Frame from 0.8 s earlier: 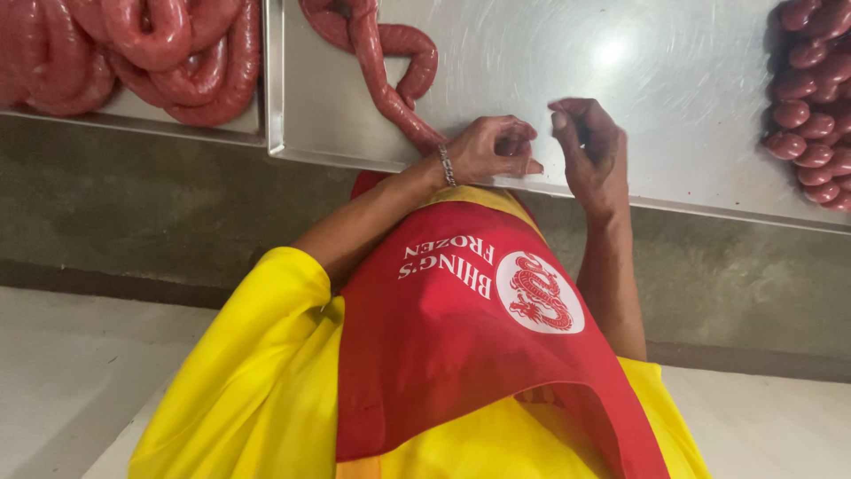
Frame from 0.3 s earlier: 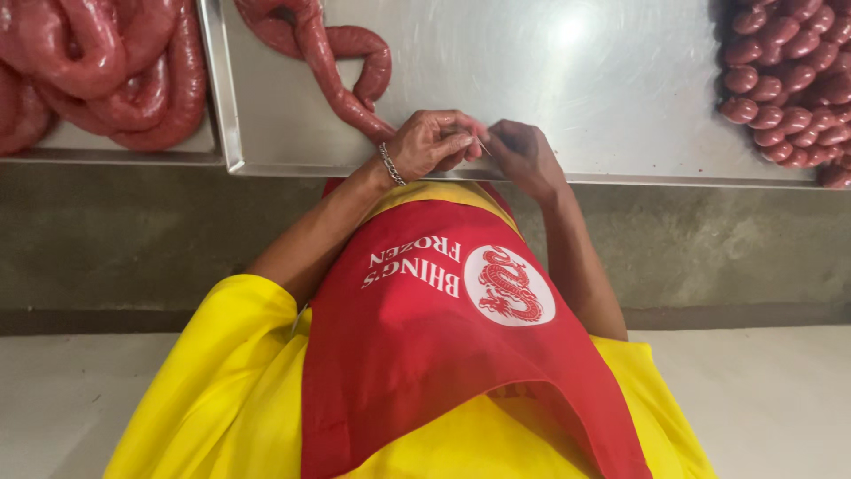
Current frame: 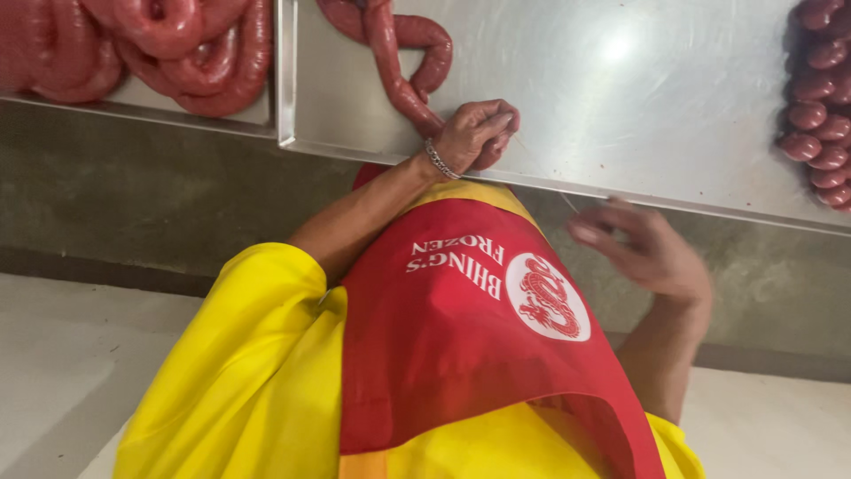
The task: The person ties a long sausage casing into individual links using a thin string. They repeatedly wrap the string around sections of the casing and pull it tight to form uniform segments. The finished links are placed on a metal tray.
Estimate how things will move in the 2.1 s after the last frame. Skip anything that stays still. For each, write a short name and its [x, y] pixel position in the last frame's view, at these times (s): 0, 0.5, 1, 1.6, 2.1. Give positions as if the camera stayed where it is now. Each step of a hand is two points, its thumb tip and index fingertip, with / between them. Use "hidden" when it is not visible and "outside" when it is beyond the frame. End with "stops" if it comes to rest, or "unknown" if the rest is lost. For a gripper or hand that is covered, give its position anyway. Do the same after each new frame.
long red sausage casing: [396, 82] [396, 71] [388, 80] [405, 92] [384, 127]
thin string: [545, 176] [595, 114] [595, 114] hidden hidden
left hand: [509, 116]/[514, 130] [441, 105]/[462, 59] [364, 90]/[385, 56] [368, 102]/[355, 80] [380, 140]/[369, 124]
right hand: [588, 228]/[589, 224] [692, 189]/[724, 176] [471, 150]/[467, 125] [700, 155]/[696, 140] [401, 164]/[408, 99]

